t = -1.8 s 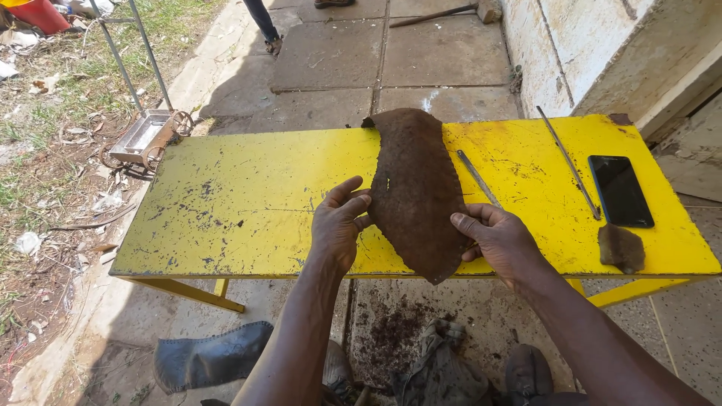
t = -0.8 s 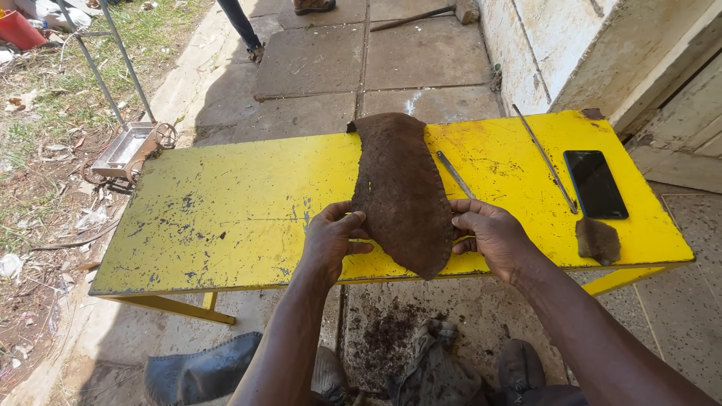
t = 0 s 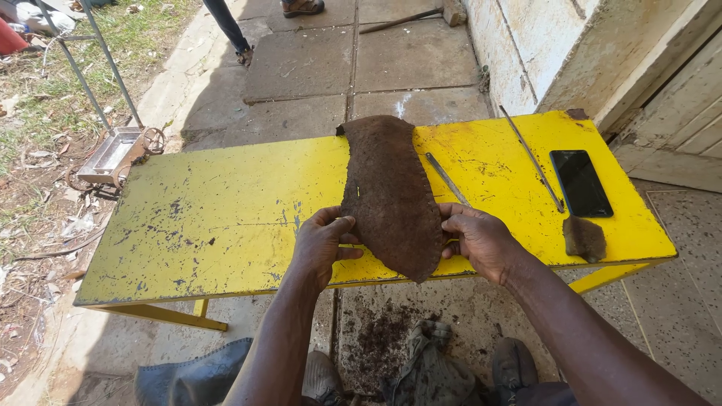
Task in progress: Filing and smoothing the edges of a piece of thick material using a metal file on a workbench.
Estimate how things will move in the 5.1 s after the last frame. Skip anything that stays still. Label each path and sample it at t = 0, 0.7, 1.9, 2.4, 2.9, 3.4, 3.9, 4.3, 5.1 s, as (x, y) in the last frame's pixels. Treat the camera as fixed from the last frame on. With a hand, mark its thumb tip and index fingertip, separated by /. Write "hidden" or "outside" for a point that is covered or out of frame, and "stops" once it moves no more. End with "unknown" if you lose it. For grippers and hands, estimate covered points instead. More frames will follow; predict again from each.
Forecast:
brown leather piece: (389, 194) (391, 191) (396, 207) (394, 210) (395, 210) (389, 212) stops
left hand: (352, 221)/(350, 212) (360, 224)/(346, 211) (353, 228)/(353, 229) (354, 246)/(351, 255) (358, 219)/(356, 237) (356, 225)/(353, 246) (357, 217)/(353, 236) (361, 219)/(358, 229) (361, 216)/(359, 227)
right hand: (446, 226)/(431, 211) (440, 212)/(433, 198) (438, 250)/(442, 247) (440, 241)/(437, 246) (439, 237)/(442, 221) (425, 239)/(420, 204) (419, 244)/(415, 218) (420, 241)/(416, 216) (421, 248)/(416, 221)

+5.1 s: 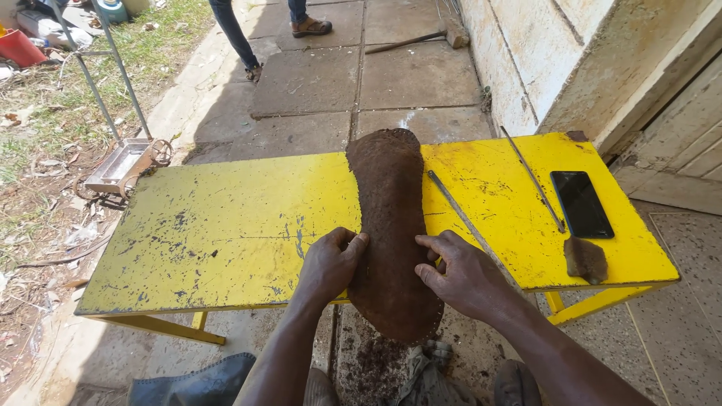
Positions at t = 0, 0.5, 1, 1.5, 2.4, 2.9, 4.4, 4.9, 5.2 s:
left hand: (363, 232)/(361, 242) (374, 234)/(364, 240) (369, 227)/(363, 240) (361, 241)/(367, 239) (375, 240)/(383, 233) (372, 236)/(376, 233) (368, 226)/(368, 227) (372, 225)/(379, 231) (373, 223)/(381, 233)
right hand: (422, 266)/(418, 238) (421, 264)/(417, 238) (449, 230)/(446, 222) (408, 258)/(419, 230) (401, 259)/(422, 225) (403, 261)/(420, 227) (408, 271)/(416, 236) stops

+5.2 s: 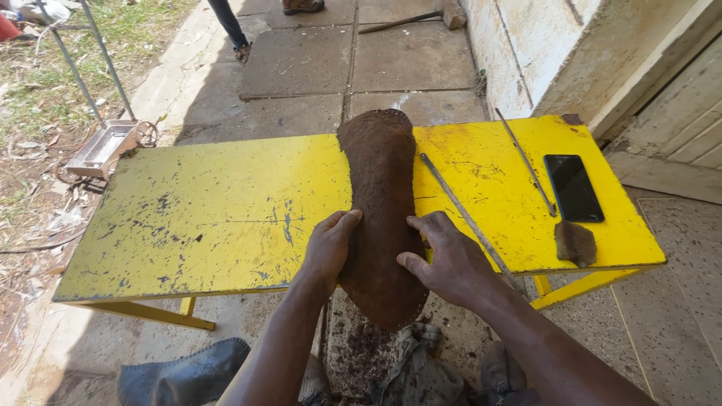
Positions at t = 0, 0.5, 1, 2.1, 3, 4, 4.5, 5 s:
flat metal file blade: (468, 220) (468, 220) (468, 220) (468, 220) (475, 229) (472, 226) (477, 232) (441, 248)
left hand: (363, 208)/(371, 218) (358, 215)/(371, 224) (358, 216)/(368, 230) (357, 216)/(364, 233) (363, 215)/(372, 224) stops
right hand: (402, 254)/(408, 220) (557, 184)/(608, 172) (552, 188)/(610, 163) (552, 188)/(606, 160) (466, 220)/(465, 200) (462, 221)/(462, 195) (470, 221)/(472, 214) (438, 248)/(432, 219)

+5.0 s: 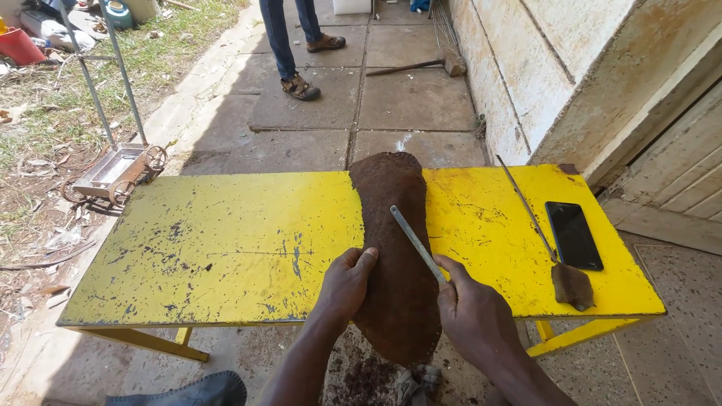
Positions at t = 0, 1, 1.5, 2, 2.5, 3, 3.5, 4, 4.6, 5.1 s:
flat metal file blade: (448, 286) (430, 267) (421, 258) (422, 271) (419, 274) (413, 244) (415, 262) (416, 264) (412, 251) (413, 259)
left hand: (374, 249)/(383, 260) (395, 260)/(383, 263) (396, 266)/(381, 261) (397, 268)/(381, 263) (408, 272)/(382, 255) (406, 272)/(381, 256) (396, 271)/(381, 260) (404, 276)/(378, 258) (382, 290)/(384, 260) (395, 293)/(384, 251)
right hand: (444, 286)/(438, 257) (424, 266)/(415, 236) (417, 267)/(407, 232) (420, 281)/(406, 243) (423, 286)/(403, 252) (414, 252)/(397, 219) (418, 279)/(399, 242) (423, 276)/(400, 247) (423, 270)/(399, 228) (419, 269)/(399, 239)

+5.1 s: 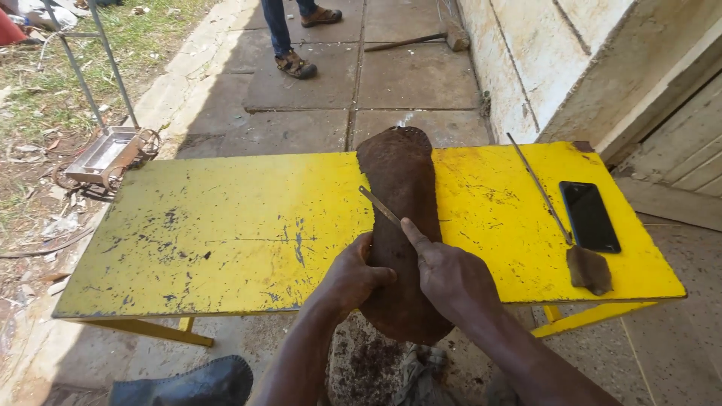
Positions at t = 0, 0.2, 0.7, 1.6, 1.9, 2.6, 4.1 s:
flat metal file blade: (423, 244) (422, 261) (426, 251) (478, 258) (509, 274) (507, 290) (523, 219)
left hand: (404, 279)/(391, 235) (393, 277)/(394, 247) (395, 273)/(370, 223) (359, 235)/(373, 234) (327, 216)/(378, 233) (376, 239)/(382, 245) (385, 237)/(391, 246)
right hand: (428, 254)/(406, 223) (432, 284)/(404, 237) (423, 263)/(410, 222) (473, 264)/(455, 232) (485, 277)/(465, 259) (485, 294)/(459, 292) (495, 229)/(472, 207)

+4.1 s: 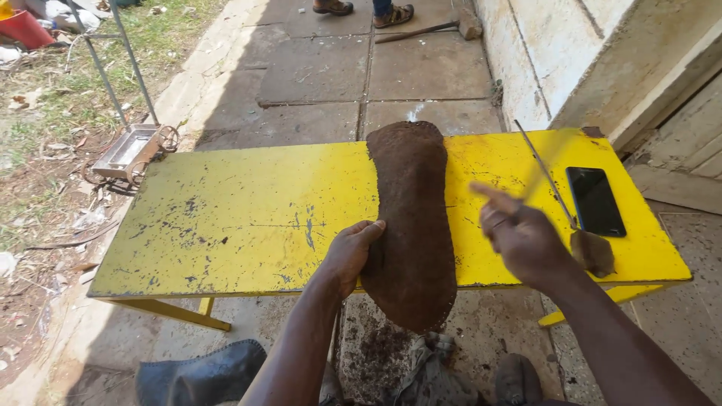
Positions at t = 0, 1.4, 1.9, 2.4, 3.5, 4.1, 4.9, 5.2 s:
brown leather piece: (412, 221) (404, 221) (408, 221) (404, 220) (397, 237) (333, 205) (423, 251) (432, 253)
flat metal file blade: (522, 201) (512, 227) (490, 227) (476, 223) (501, 192) (489, 198) (498, 197) (486, 214)
left hand: (389, 220)/(394, 229) (377, 223)/(382, 216) (374, 226)/(385, 223) (377, 215)/(382, 219) (373, 203)/(379, 214) (294, 209)/(328, 202) (397, 235)/(396, 237) (421, 256)/(411, 265)
right hand: (494, 211)/(473, 191) (493, 230)/(474, 213) (485, 233)/(464, 223) (491, 230)/(474, 216) (512, 200)/(504, 195) (491, 204)/(488, 200) (496, 203)/(495, 201) (476, 221)/(480, 216)

